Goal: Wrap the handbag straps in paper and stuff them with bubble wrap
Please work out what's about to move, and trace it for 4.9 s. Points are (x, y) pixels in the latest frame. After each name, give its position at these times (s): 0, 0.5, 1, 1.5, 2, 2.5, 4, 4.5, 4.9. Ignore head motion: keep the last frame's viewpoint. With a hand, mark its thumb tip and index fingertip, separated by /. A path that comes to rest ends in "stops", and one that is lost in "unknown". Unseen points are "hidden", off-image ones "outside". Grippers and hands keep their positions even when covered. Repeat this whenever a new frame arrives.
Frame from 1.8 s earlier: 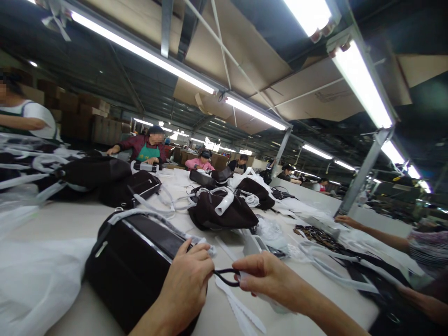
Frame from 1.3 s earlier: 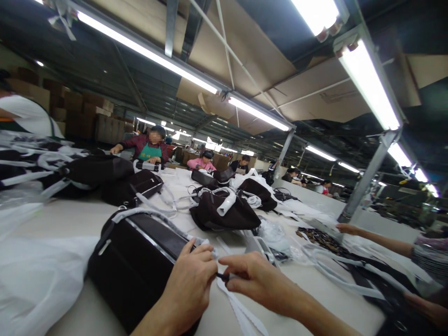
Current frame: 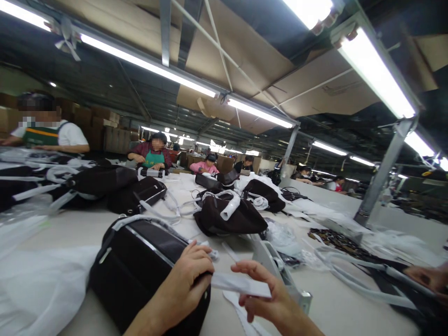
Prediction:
black handbag with silver zipper: (146, 275) (150, 270) (151, 267) (149, 268) (132, 292) (103, 321) (145, 271) (143, 266) (144, 262)
white wrapping paper strip: (240, 284) (240, 270) (237, 262) (230, 279) (178, 332) (169, 331) hidden (210, 258) (215, 260)
left hand: (208, 276)/(216, 284) (193, 286)/(218, 268) (197, 281)/(213, 262) (195, 279)/(211, 258) (150, 329)/outside outside/(158, 295) (205, 265)/(209, 272) (194, 275)/(212, 262) (205, 265)/(207, 265)
right hand: (242, 305)/(235, 267) (231, 268)/(226, 273) (221, 271)/(226, 256) (208, 272)/(209, 270) (171, 318)/(162, 317) (155, 327)/(142, 335) (210, 280)/(202, 267) (216, 261)/(213, 272) (217, 261)/(215, 270)

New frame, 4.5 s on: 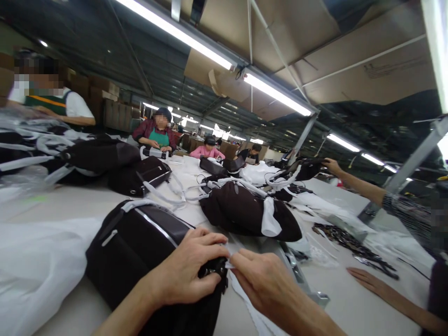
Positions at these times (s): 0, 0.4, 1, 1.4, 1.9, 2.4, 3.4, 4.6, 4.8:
black handbag with silver zipper: (150, 264) (151, 257) (148, 259) (147, 260) (147, 261) (147, 259) (171, 251) (143, 259) (140, 262)
white wrapping paper strip: (230, 259) (235, 261) (232, 257) (238, 255) (229, 253) (225, 254) (258, 248) (252, 245) (256, 245)
left hand: (213, 279)/(234, 265) (223, 266)/(226, 266) (225, 262)/(229, 265) (226, 262)/(226, 266) (223, 259)/(225, 266) (222, 262)/(219, 265) (238, 256)/(237, 266) (229, 257)/(233, 264) (229, 258)/(233, 265)
right hand: (238, 264)/(234, 276) (238, 262)/(235, 272) (236, 257)/(237, 260) (235, 259)/(231, 258) (235, 259)/(224, 261) (231, 263)/(223, 263) (303, 268)/(306, 273) unknown

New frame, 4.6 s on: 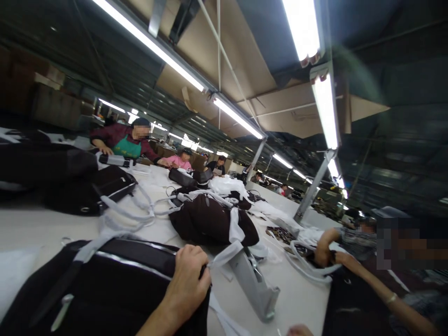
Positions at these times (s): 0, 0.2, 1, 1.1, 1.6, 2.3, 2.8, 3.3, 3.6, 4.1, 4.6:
black handbag with silver zipper: (112, 289) (109, 293) (106, 293) (106, 292) (108, 286) (113, 286) (113, 284) (110, 284) (112, 282) stops
white wrapping paper strip: (225, 255) (229, 254) (228, 252) (228, 251) (221, 251) (228, 266) (228, 267) (226, 265) (227, 261) (226, 253) (227, 254)
left hand: (206, 269)/(209, 276) (206, 271)/(209, 277) (205, 270)/(207, 277) (205, 271)/(207, 278) (210, 265)/(208, 280) (209, 266)/(206, 282) (208, 267)/(205, 278) (207, 265)/(205, 275) (205, 263)/(206, 268) (205, 260)/(204, 269) (200, 267)/(209, 273)

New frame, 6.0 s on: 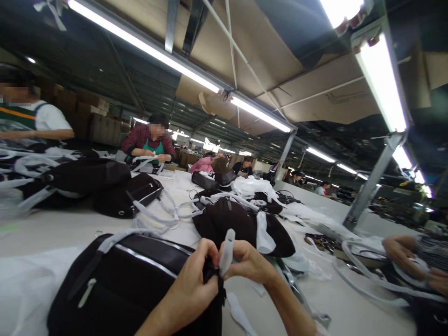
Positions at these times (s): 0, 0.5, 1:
black handbag with silver zipper: (132, 285) (145, 286) (172, 314)
white wrapping paper strip: (227, 253) (226, 254) (233, 275)
left hand: (212, 279)/(217, 265) (225, 277)/(230, 265) (244, 275)/(242, 299)
right hand: (220, 282)/(220, 268) (230, 291)/(224, 282) (244, 308)/(229, 296)

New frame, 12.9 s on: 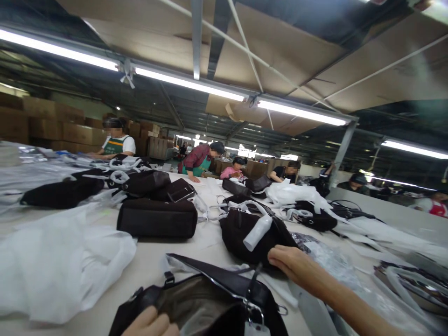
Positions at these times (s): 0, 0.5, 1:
flat brown insert panel: hidden (205, 235) (229, 223)
right hand: (268, 258)/(267, 270) (232, 246)/(225, 245) (239, 240)/(241, 252)

